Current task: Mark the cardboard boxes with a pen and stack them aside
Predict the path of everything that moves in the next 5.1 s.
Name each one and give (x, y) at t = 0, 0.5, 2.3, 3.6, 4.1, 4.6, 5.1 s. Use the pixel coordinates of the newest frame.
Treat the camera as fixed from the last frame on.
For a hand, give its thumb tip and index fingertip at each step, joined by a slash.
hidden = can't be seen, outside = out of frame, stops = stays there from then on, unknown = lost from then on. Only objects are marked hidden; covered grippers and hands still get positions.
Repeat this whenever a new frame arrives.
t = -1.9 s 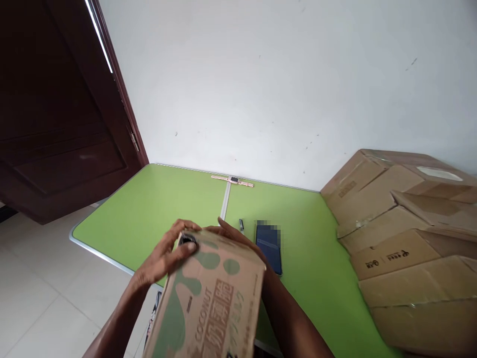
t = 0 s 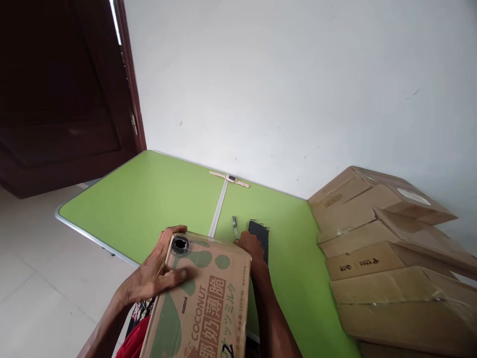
coconut-print cardboard box: (201, 298) (205, 308) (208, 292) (213, 298) (182, 300) (198, 295) (210, 295)
black and clear pen: (236, 230) (265, 274) (224, 222) stops
black smartphone: (259, 240) (259, 240) (259, 240) (280, 262) (214, 274) (252, 274) (260, 239)
left hand: (187, 269)/(187, 233) (200, 284)/(196, 234) (194, 266)/(190, 234) (205, 267)/(196, 234) (199, 272)/(198, 231) (198, 266)/(193, 235) (199, 260)/(189, 232)
right hand: (229, 241)/(234, 241) (257, 254)/(252, 251) (222, 224)/(228, 222) (317, 259)/(259, 249) (238, 257)/(197, 262) (282, 262)/(231, 263) (271, 231)/(260, 233)

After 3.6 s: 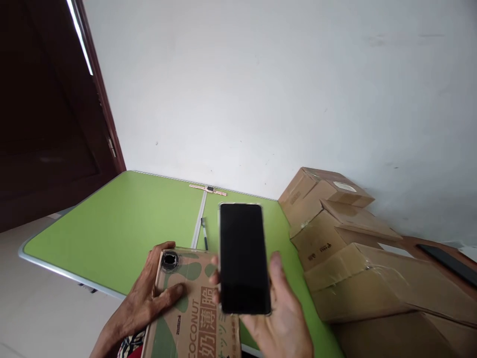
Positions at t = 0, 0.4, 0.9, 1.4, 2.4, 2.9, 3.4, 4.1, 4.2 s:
coconut-print cardboard box: (192, 308) (145, 317) (167, 313) (189, 308) (187, 316) (157, 299) (120, 278) (129, 221) (128, 216)
black smartphone: (244, 259) (188, 282) (224, 275) (241, 244) stops
left hand: (182, 277)/(175, 247) (174, 283)/(177, 244) (175, 278)/(173, 249) (176, 272)/(169, 247) (156, 255)/(172, 241) unknown
right hand: (268, 250)/(225, 250) (207, 260)/(171, 272) (244, 258)/(204, 268) (248, 235)/(239, 238) (241, 243)/(244, 252) unknown

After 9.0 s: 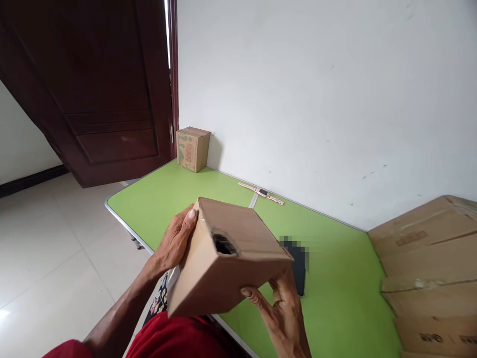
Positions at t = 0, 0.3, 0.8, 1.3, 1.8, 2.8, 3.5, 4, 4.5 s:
black and clear pen: (250, 238) (250, 238) (250, 238) (250, 238) (250, 238) (322, 251) (284, 294) (325, 253) (260, 234)
plain cardboard box with a corner hole: (224, 259) (233, 283) (233, 271) (222, 331) (219, 322) (217, 300) (216, 303) (219, 301) (215, 288)
left hand: (195, 208)/(210, 223) (216, 214)/(217, 240) (200, 253)/(202, 220) (218, 312)/(224, 275) (208, 298)/(220, 273) (194, 253)/(208, 239) (211, 287)/(214, 233) (204, 278)/(208, 232) (196, 260)/(201, 228)
right hand: (245, 284)/(250, 267) (268, 297)/(247, 269) unknown

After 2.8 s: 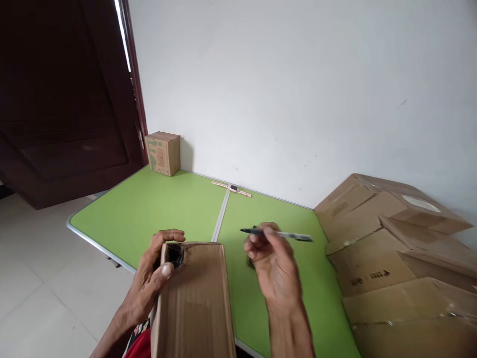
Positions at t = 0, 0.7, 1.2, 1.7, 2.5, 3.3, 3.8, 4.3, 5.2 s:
black and clear pen: (277, 234) (247, 279) (274, 236) (234, 228) (233, 233) stops
black smartphone: (260, 251) (260, 251) (260, 251) (260, 251) (260, 248) (197, 328) (194, 303) (275, 301) (263, 247)
plain cardboard box with a corner hole: (194, 301) (146, 307) (173, 303) (198, 289) (200, 302) (155, 331) (136, 337) (171, 331) (184, 318)
left hand: (167, 261)/(182, 244) (186, 291)/(187, 237) (179, 283)/(182, 236) (170, 267)/(176, 234) (169, 266)/(175, 233) (167, 278)/(174, 234) (167, 282)/(173, 234) (164, 274)/(178, 234) (163, 268)/(176, 233)
right hand: (256, 229)/(251, 237) (203, 272)/(198, 268) (247, 220)/(237, 228) (226, 233)/(231, 232) (250, 251)/(259, 254) (239, 276)/(173, 284) (223, 280)/(168, 291) (308, 284)/(251, 275) (268, 239)/(263, 245)

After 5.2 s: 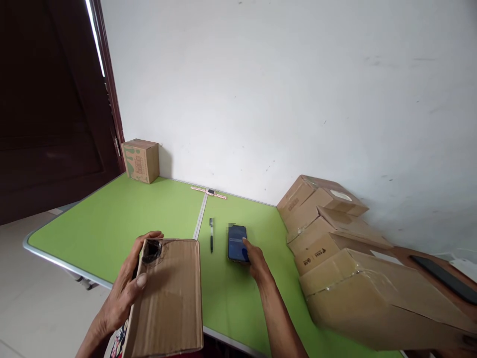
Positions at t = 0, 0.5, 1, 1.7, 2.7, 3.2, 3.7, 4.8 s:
plain cardboard box with a corner hole: (166, 297) (168, 295) (164, 271) (129, 214) (127, 177) (131, 167) stops
taped plain cardboard box: (379, 298) (379, 298) (379, 298) (379, 298) (379, 298) (379, 298) (379, 298) (321, 314)
left hand: (145, 269)/(157, 236) (141, 270)/(157, 235) (134, 258)/(139, 237) (110, 191)/(121, 202) (139, 194)/(116, 192) (146, 187)/(135, 185) (245, 246)/(224, 219) (281, 306)/(273, 277)
right hand: (242, 235)/(239, 241) (240, 245)/(246, 251) unknown

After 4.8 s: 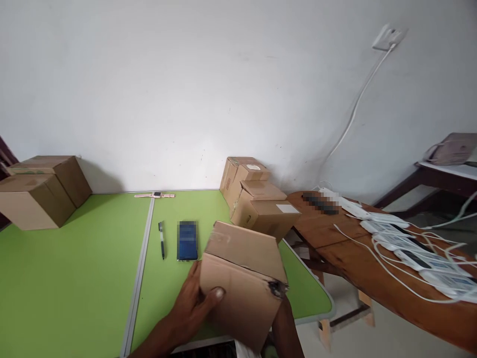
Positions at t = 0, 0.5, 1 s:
taped plain cardboard box: (242, 281) (186, 294) (107, 313)

